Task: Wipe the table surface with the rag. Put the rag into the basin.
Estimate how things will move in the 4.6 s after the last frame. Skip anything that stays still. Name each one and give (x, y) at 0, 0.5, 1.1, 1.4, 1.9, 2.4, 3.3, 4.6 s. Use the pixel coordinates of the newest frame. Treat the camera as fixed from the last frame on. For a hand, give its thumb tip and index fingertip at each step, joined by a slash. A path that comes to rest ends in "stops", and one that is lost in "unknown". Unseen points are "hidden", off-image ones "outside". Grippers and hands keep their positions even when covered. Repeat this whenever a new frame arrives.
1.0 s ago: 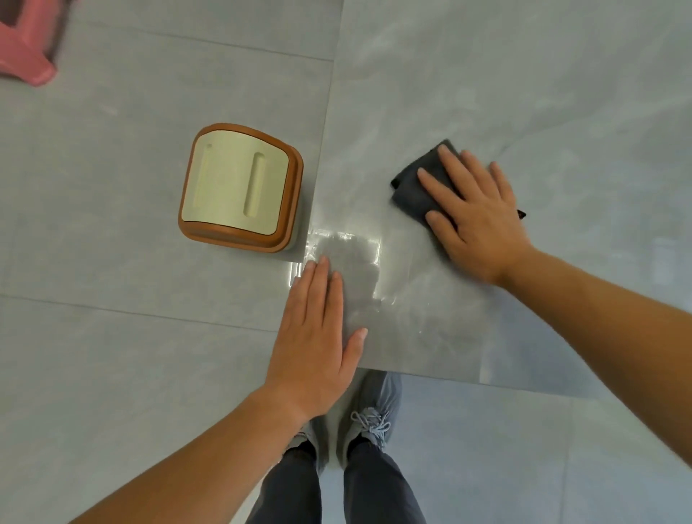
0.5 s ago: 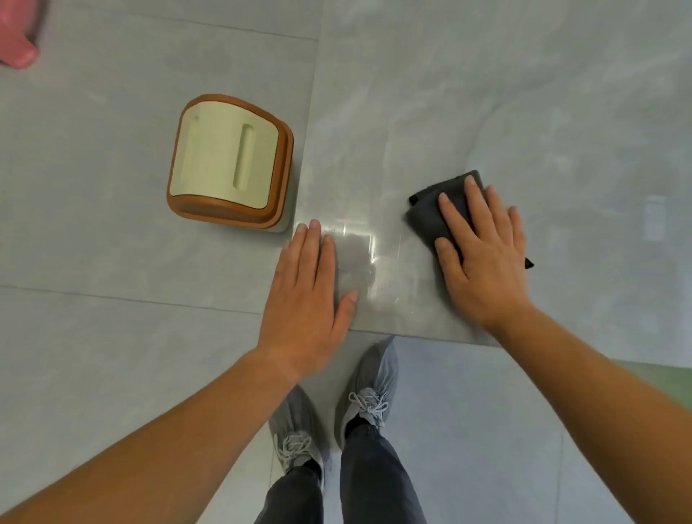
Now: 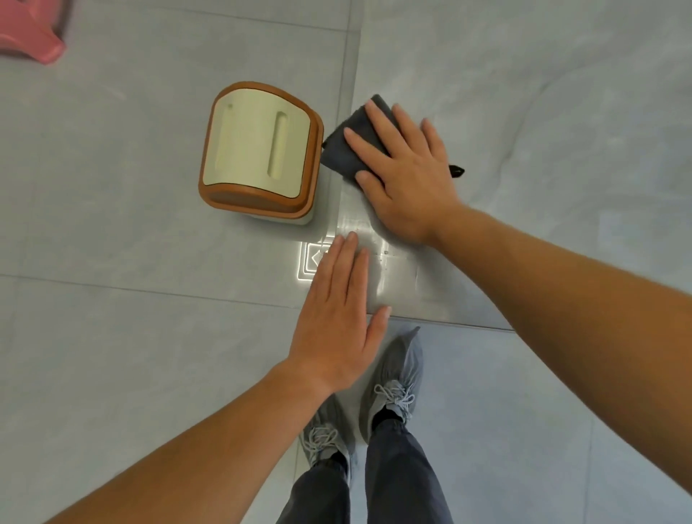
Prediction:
dark gray folded rag: (371, 146) (508, 264) (466, 260) (371, 271) (582, 268) (585, 277) outside outside
left hand: (385, 301)/(358, 246) (399, 179)/(388, 142) (417, 145)/(412, 101) (417, 147)/(413, 102) (480, 248)/(488, 210) (591, 275)/(566, 248) outside outside
right hand: (361, 168)/(350, 129) (490, 286)/(494, 244) (441, 280)/(457, 239) (354, 302)/(356, 259) (557, 266)/(587, 231) (612, 266)/(622, 261) outside outside

